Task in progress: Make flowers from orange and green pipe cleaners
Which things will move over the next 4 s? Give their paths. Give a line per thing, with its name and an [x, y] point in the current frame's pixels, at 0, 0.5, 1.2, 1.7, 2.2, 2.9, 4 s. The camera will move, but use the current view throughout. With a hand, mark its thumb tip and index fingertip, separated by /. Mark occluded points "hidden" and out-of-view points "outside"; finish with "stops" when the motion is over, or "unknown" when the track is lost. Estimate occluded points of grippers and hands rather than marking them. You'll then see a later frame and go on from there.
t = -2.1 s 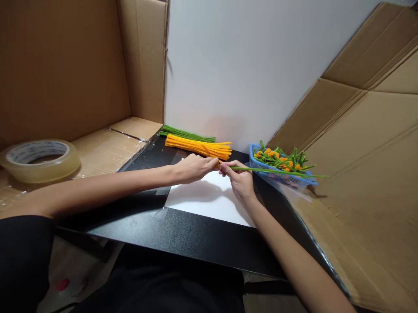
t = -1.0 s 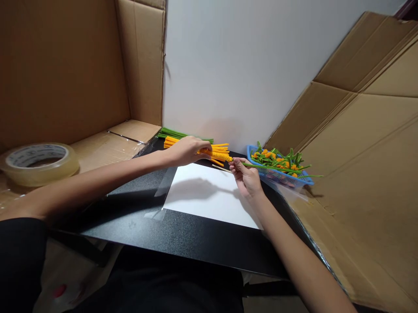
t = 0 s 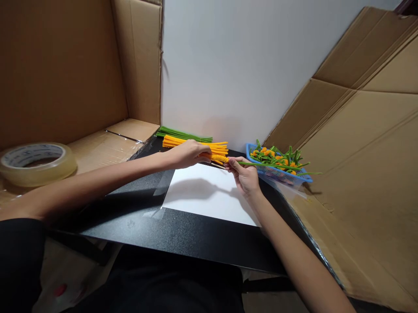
orange and green pipe cleaner flower: [223, 159] [224, 158] [221, 151] [209, 163] [200, 181] [200, 172] [201, 172]
left hand: [208, 159]/[209, 158] [209, 157]/[209, 155] [207, 141]/[209, 142] [210, 138]/[206, 147] [217, 163]/[211, 170] [211, 164]/[209, 161] [212, 164]/[210, 161]
right hand: [230, 158]/[229, 159] [232, 158]/[232, 158] [232, 156]/[233, 158] [235, 156]/[234, 150] [218, 168]/[211, 162] [227, 169]/[217, 156] [227, 166]/[219, 157]

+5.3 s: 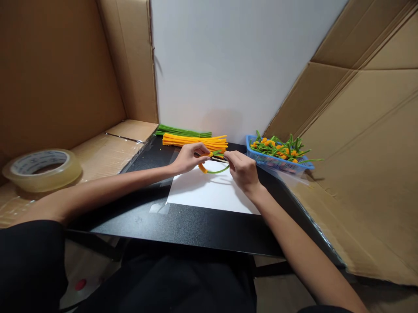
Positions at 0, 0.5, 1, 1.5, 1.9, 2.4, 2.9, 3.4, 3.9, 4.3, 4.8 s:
orange and green pipe cleaner flower: [203, 166] [204, 170] [205, 171] [201, 170] [204, 167] [207, 161] [205, 163] [207, 161] [207, 163] [207, 165] [209, 159]
left hand: [211, 158]/[209, 155] [213, 162]/[211, 158] [213, 167]/[214, 161] [211, 160]/[213, 158] [211, 159]/[213, 157] [209, 159]/[214, 154] [214, 158]/[216, 158] [214, 156]/[216, 155] [215, 159]/[216, 158] [216, 162]/[217, 161] [215, 156]/[211, 153]
right hand: [229, 156]/[222, 157] [225, 159]/[219, 162] [221, 161]/[216, 163] [217, 161]/[216, 158] [222, 158]/[216, 160] [226, 155]/[221, 156] [223, 158]/[219, 159] [227, 154]/[222, 155] [223, 157]/[219, 159] [220, 161]/[220, 155] [223, 157]/[221, 152]

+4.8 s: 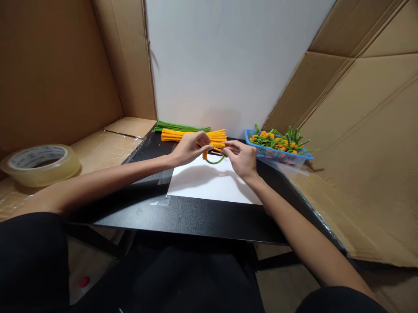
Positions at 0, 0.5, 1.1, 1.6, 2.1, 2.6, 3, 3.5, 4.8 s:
orange and green pipe cleaner flower: [208, 151] [208, 150] [224, 158] [213, 155] [215, 153] [213, 154] [211, 147] [212, 154] [215, 155]
left hand: [215, 148]/[210, 145] [209, 140]/[203, 143] [204, 150]/[199, 152] [213, 148]/[207, 155] [207, 151]/[198, 158] [199, 153]/[189, 157] [204, 152]/[202, 151] [213, 153]/[211, 153] [210, 154]/[211, 155]
right hand: [223, 149]/[221, 144] [227, 146]/[222, 144] [231, 151]/[228, 153] [221, 154]/[220, 154] [228, 154]/[227, 156] [231, 156]/[231, 158] [226, 155]/[227, 157] [213, 156]/[212, 152] [214, 155]/[211, 155]

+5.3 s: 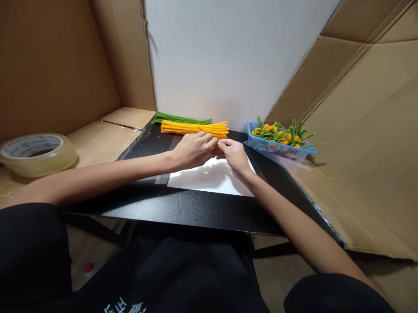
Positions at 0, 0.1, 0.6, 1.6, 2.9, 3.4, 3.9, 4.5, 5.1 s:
orange and green pipe cleaner flower: [216, 148] [216, 148] [213, 150] [216, 143] [221, 138] [225, 140] [223, 136] [223, 130] [221, 132]
left hand: [214, 154]/[211, 147] [211, 150]/[211, 147] [208, 146]/[210, 149] [210, 143]/[210, 143] [220, 136]/[216, 129] [221, 145]/[224, 143] [217, 135]/[221, 136] [227, 133]/[219, 127] [231, 139]/[227, 128]
right hand: [215, 141]/[215, 144] [214, 141]/[215, 145] [210, 149]/[209, 149] [215, 148]/[214, 142] [221, 142]/[219, 137] [226, 145]/[223, 142] [226, 136]/[225, 126] [228, 134]/[224, 128] [227, 134]/[228, 134]

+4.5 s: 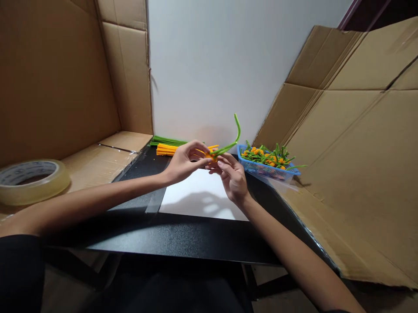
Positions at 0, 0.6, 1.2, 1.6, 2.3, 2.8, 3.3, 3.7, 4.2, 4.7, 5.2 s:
orange and green pipe cleaner flower: [212, 157] [211, 159] [210, 163] [212, 162] [210, 162] [211, 161] [215, 163] [214, 165] [213, 163] [213, 167] [211, 170]
left hand: [215, 161]/[209, 155] [219, 166]/[216, 156] [215, 167]/[213, 158] [217, 166]/[216, 157] [217, 166]/[216, 155] [218, 167]/[215, 156] [220, 163]/[218, 159] [223, 164]/[213, 162] [219, 159]/[212, 161] [221, 161]/[215, 161] [220, 162]/[213, 165]
right hand: [217, 161]/[213, 155] [216, 161]/[217, 161] [217, 163]/[215, 165] [216, 163]/[214, 162] [217, 162]/[214, 162] [217, 163]/[215, 160] [221, 163]/[221, 161] [218, 163]/[219, 161] stops

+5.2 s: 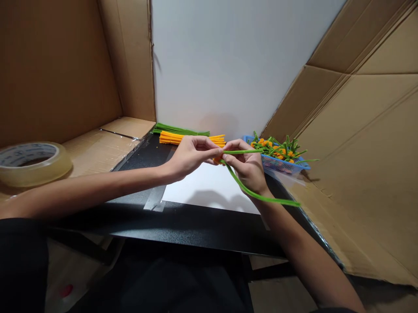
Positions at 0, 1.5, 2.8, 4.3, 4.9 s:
orange and green pipe cleaner flower: [219, 159] [217, 156] [217, 156] [218, 156] [208, 167]
left hand: [230, 150]/[221, 154] [226, 147]/[218, 149] [224, 145]/[218, 150] [222, 155]/[215, 154] [207, 176]/[202, 176]
right hand: [220, 155]/[225, 151] [221, 153]/[221, 152] [220, 152]/[222, 154] [217, 153]/[219, 158] [200, 169]/[204, 175]

